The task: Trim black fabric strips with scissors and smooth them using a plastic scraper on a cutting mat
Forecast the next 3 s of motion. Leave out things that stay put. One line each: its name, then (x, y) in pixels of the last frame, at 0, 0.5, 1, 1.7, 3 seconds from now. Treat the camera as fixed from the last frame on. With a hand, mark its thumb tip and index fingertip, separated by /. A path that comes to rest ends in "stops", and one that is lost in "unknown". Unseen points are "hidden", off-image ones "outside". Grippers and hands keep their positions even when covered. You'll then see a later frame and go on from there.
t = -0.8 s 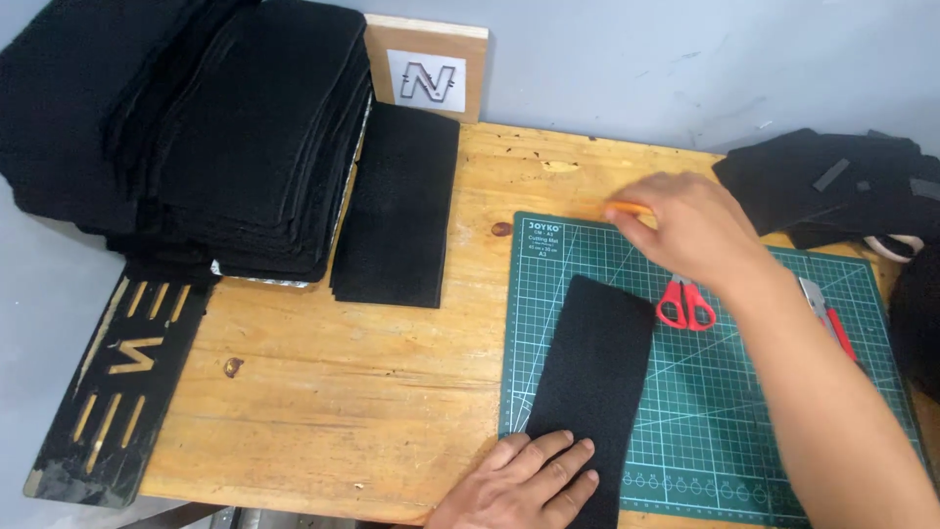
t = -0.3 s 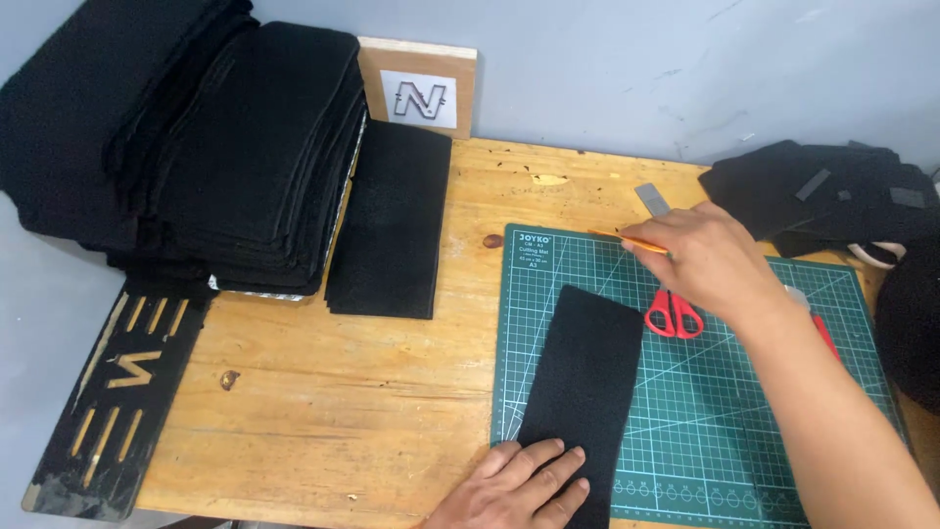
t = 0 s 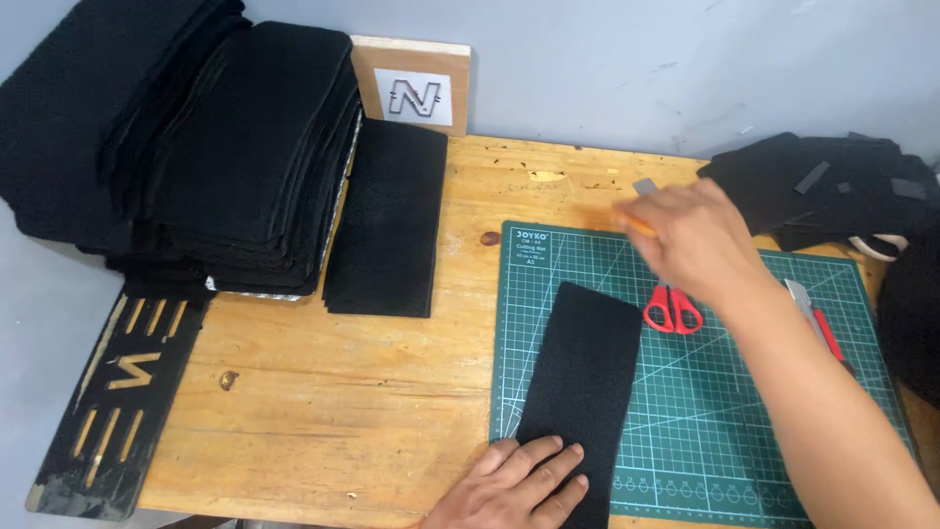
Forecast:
orange plastic scraper: (634, 223) (585, 210) (502, 231) (553, 197) (677, 259)
left hand: (557, 502)/(581, 482) (561, 507)/(582, 481) (548, 499)/(580, 477) (551, 490)/(574, 471) (554, 503)/(574, 457)
right hand: (619, 223)/(617, 211) (591, 211)/(576, 205) (522, 237)/(520, 242) (556, 192)/(546, 192) (674, 263)/(663, 227)

